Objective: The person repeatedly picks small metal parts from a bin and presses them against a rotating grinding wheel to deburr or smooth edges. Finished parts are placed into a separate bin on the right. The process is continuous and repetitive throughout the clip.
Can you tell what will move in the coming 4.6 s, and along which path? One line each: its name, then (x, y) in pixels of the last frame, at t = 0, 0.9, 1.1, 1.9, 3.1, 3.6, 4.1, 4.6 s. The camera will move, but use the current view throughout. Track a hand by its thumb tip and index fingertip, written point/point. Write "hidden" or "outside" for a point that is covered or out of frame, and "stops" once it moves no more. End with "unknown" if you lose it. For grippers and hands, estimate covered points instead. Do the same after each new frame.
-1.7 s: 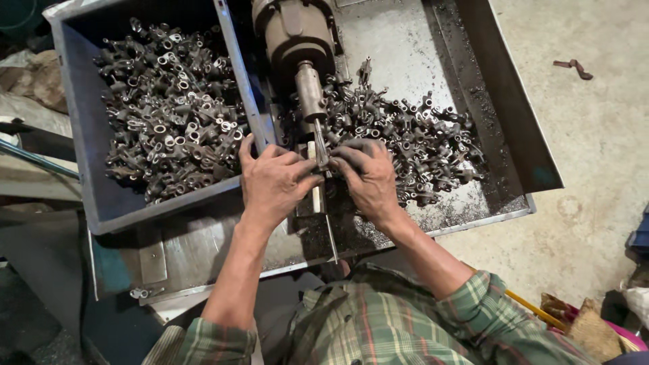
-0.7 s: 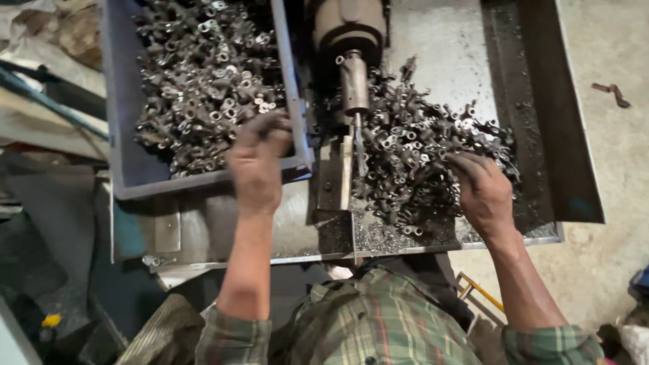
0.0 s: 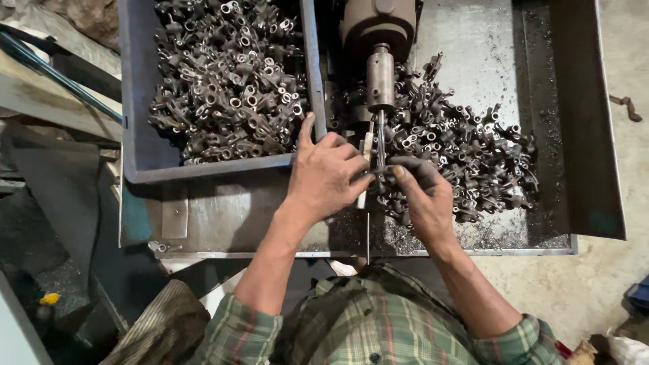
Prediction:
small metal rocker arm: (381, 171) (383, 156) (383, 152) (283, 97) hidden hidden hidden hidden
small metal rocker arm: hidden hidden hidden hidden (386, 178) (388, 173) (385, 165) (385, 157)
left hand: (370, 179)/(362, 167) (375, 166)/(371, 163) (373, 161)/(371, 157) (294, 124)/(299, 119) (373, 186)/(368, 178) (375, 182)/(368, 176) (374, 173)/(372, 170) (368, 165)/(371, 164)
right hand: (399, 170)/(393, 162) (402, 136)/(381, 159) (400, 129)/(375, 148) (410, 165)/(425, 151) (406, 158)/(395, 180) (409, 159)/(401, 186) (400, 144)/(397, 182) (402, 135)/(384, 161)

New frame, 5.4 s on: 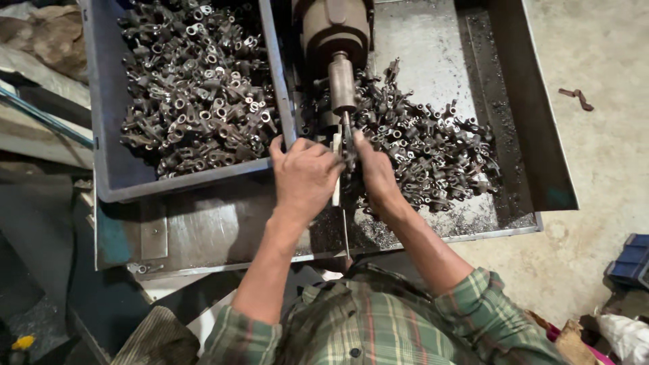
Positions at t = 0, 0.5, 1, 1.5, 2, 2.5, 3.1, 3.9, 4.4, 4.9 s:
small metal rocker arm: (349, 157) (230, 118) hidden hidden hidden hidden hidden hidden hidden hidden
small metal rocker arm: hidden hidden (354, 178) (350, 165) (349, 158) (348, 156) (351, 185) hidden hidden hidden
small metal rocker arm: hidden hidden hidden hidden hidden hidden hidden (389, 171) (355, 181) (351, 171)
left hand: (342, 168)/(339, 164) (234, 131)/(243, 125) (350, 191)/(340, 173) (340, 172)/(341, 167) (338, 169)/(341, 163) (339, 164)/(340, 159) (340, 185)/(341, 181) (352, 193)/(333, 152) (347, 193)/(335, 164) (343, 181)/(337, 157)
right hand: (362, 140)/(347, 168) (398, 163)/(410, 152) (376, 164)/(370, 182) (359, 143)/(364, 178) (362, 138)/(343, 158) (361, 135)/(344, 158) (367, 163)/(356, 197) (400, 179)/(401, 171) (372, 179)/(373, 169) (363, 158)/(369, 184)

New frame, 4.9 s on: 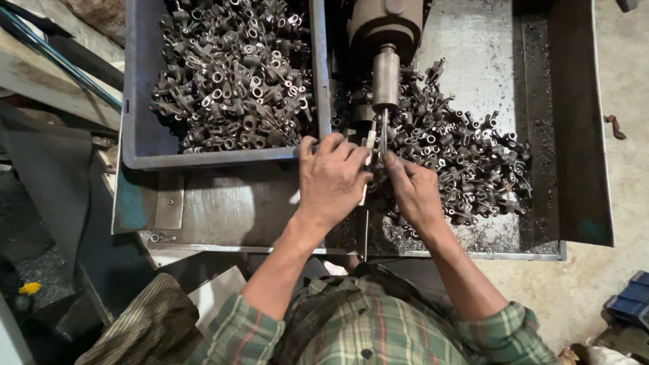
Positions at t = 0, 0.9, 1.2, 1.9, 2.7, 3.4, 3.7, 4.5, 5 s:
small metal rocker arm: (378, 168) (381, 157) (376, 184) (337, 136) hidden hidden hidden hidden hidden
small metal rocker arm: hidden hidden hidden (439, 177) (382, 169) (381, 160) (381, 155) (346, 127) hidden
left hand: (369, 177)/(367, 153) (376, 165)/(374, 153) (368, 189)/(367, 176) (342, 149)/(336, 127) (371, 175)/(368, 166) (370, 165)/(369, 163) (373, 161)/(370, 158) (332, 143)/(336, 137) (368, 169)/(353, 135)
right hand: (391, 156)/(392, 183) (397, 134)/(378, 153) (399, 167)/(372, 198) (444, 182)/(446, 169) (396, 172)/(400, 159) (395, 137)/(375, 164) (396, 132)/(372, 151) (404, 158)/(408, 145) (418, 151)/(414, 138)

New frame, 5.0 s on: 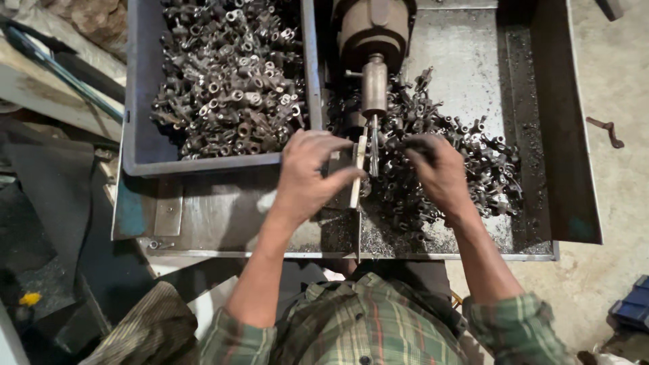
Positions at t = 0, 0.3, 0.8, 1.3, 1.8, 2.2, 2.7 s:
small metal rocker arm: (416, 152) (377, 189) (373, 170) (374, 167) (375, 162) (372, 161) (378, 185)
left hand: (360, 175)/(345, 142) (371, 208)/(359, 158) (364, 179)/(356, 161) (364, 173)/(363, 159) (364, 169)/(364, 159) (366, 171)/(363, 158) (366, 191)/(363, 184)
right hand: (410, 157)/(406, 145) (393, 189)/(388, 178) (388, 172)/(386, 163) (391, 147)/(374, 168) (390, 143)/(370, 158) (388, 146)/(378, 173) (405, 175)/(381, 197)

